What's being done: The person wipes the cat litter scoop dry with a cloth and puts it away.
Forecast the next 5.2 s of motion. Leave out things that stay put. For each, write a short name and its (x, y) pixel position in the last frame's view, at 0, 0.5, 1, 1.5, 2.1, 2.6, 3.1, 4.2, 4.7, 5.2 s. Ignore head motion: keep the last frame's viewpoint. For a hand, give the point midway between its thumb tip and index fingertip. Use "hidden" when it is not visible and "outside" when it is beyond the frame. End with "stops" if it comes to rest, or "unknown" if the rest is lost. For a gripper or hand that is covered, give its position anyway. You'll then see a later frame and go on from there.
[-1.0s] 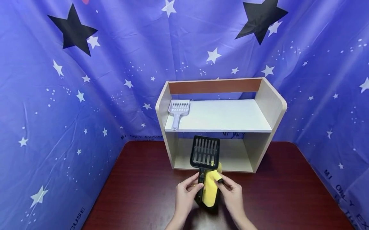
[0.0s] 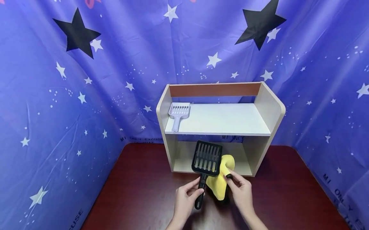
black litter scoop: (205, 168) (203, 167) (202, 167) (203, 165) (207, 167) (205, 165) (204, 164) (203, 154) (198, 144) (195, 132)
yellow cloth with black trim: (221, 179) (214, 184) (211, 186) (210, 193) (223, 172) (217, 183) (212, 189) (214, 189) (216, 190) (219, 191)
left hand: (205, 184) (204, 182) (205, 182) (202, 182) (207, 183) (205, 181) (206, 180) (201, 172) (197, 161) (195, 149)
right hand: (229, 174) (223, 179) (219, 182) (222, 181) (231, 168) (226, 177) (220, 182) (225, 184) (227, 184) (229, 186)

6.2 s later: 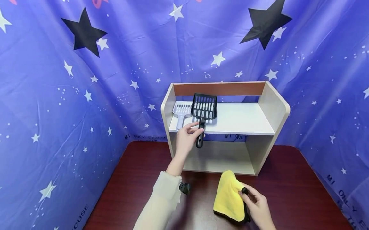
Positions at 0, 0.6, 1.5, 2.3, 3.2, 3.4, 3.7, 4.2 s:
yellow cloth with black trim: (230, 197) (231, 198) (234, 200) (245, 200) (257, 197) (262, 199) (266, 201) (267, 201)
left hand: (204, 126) (206, 121) (202, 124) (190, 147) (180, 164) (179, 165) (179, 167) (177, 168)
right hand: (243, 189) (244, 190) (246, 189) (259, 186) (278, 183) (283, 185) (287, 188) (290, 191)

